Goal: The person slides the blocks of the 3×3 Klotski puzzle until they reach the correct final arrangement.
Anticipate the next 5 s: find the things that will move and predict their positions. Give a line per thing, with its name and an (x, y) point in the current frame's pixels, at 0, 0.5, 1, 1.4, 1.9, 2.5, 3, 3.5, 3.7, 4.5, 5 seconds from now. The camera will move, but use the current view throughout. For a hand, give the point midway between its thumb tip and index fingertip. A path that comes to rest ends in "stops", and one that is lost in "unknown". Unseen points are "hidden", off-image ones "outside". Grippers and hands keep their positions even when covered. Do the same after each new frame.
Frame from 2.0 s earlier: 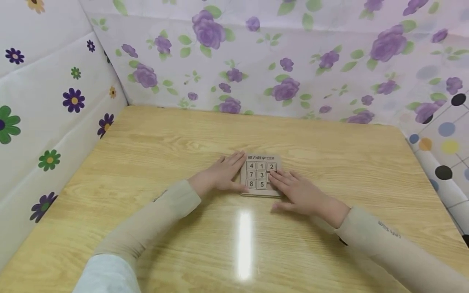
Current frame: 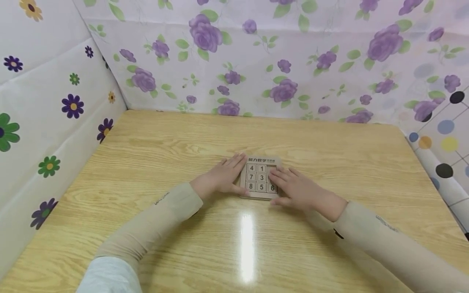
wooden number 1 tile: (262, 168) (261, 168) (272, 169) stops
wooden number 4 tile: (251, 168) (251, 168) (251, 168) (251, 168) (256, 168) (261, 168) stops
wooden number 3 tile: (262, 177) (262, 177) (262, 177) (262, 177) (262, 177) (262, 177) (262, 177) (262, 177) (261, 178) (251, 177) (251, 177)
right hand: (266, 187) (258, 181) (266, 181) (250, 180) unknown

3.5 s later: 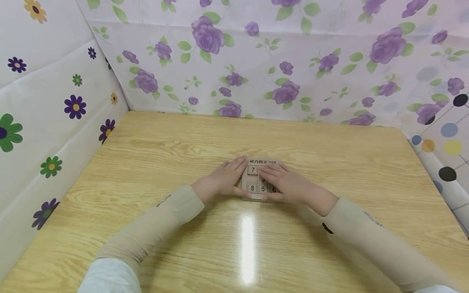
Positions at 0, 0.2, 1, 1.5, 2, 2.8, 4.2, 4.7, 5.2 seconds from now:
wooden number 1 tile: (273, 170) (273, 170) (273, 170) (273, 170) (273, 171) (273, 171) (263, 171) stops
wooden number 4 tile: (262, 169) (262, 169) (262, 169) (262, 169) (262, 174) (263, 180) (263, 180) (263, 180) (267, 180)
wooden number 3 tile: (262, 180) (262, 179) (253, 179) stops
right hand: (257, 183) (260, 189) (256, 190) (267, 188) (257, 185) (267, 183) (268, 193) (262, 189) (261, 192)

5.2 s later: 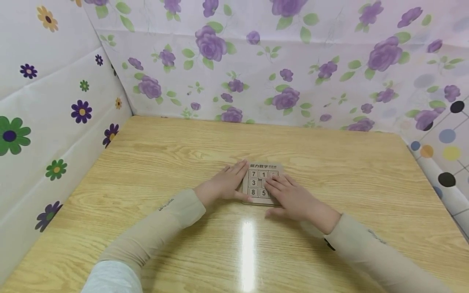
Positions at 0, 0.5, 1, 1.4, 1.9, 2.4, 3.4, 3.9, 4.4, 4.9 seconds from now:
wooden number 1 tile: (264, 174) (264, 174) (264, 174) (264, 174) (264, 174) (264, 174) (264, 175) (254, 174) stops
wooden number 3 tile: (254, 183) (254, 183) (259, 183) (262, 184) stops

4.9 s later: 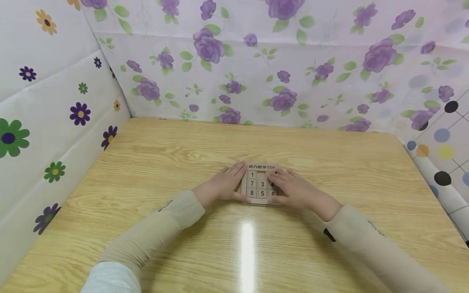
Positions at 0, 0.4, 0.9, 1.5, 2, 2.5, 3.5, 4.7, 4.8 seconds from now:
wooden number 2 tile: (272, 175) (263, 175) stops
wooden number 4 tile: (273, 185) (272, 184) (272, 183) (272, 177) (272, 175) (272, 175) (272, 175) (272, 184) (272, 183)
right hand: (264, 186) (256, 186) (265, 191) (265, 186) (255, 195) (261, 196) (258, 195) (266, 194) (264, 192)

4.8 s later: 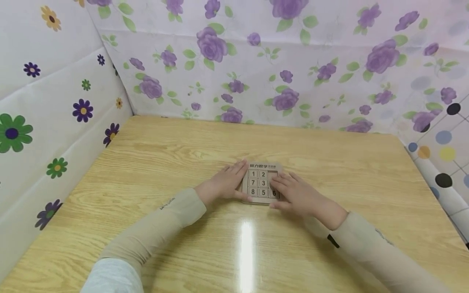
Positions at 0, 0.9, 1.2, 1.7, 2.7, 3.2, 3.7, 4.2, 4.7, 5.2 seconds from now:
wooden number 2 tile: (263, 174) (273, 174) stops
wooden number 7 tile: (253, 182) (253, 182) (253, 182) (253, 182) (262, 183) stops
wooden number 3 tile: (263, 183) (263, 183) (263, 183) (263, 177) (263, 174) (263, 174) (263, 174) (263, 174) (263, 174) (257, 174)
right hand: (266, 191) (267, 186) (265, 190) (259, 189) (255, 195) (259, 193) (250, 186) (251, 195) (256, 189) (251, 187)

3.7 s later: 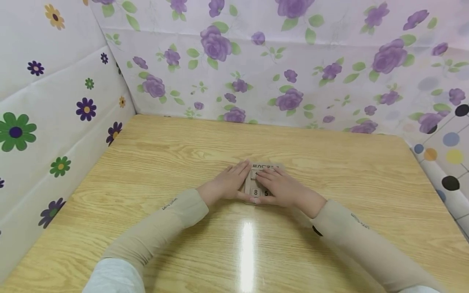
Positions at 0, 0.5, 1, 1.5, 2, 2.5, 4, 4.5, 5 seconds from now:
wooden number 4 tile: hidden hidden hidden hidden hidden hidden (277, 184) (267, 184) (267, 184)
wooden number 3 tile: (266, 175) (266, 175) (266, 175) (260, 175) stops
right hand: (252, 187) (253, 196) (259, 190) (254, 188) (251, 188) (258, 192) (272, 195) (262, 194) (269, 186)

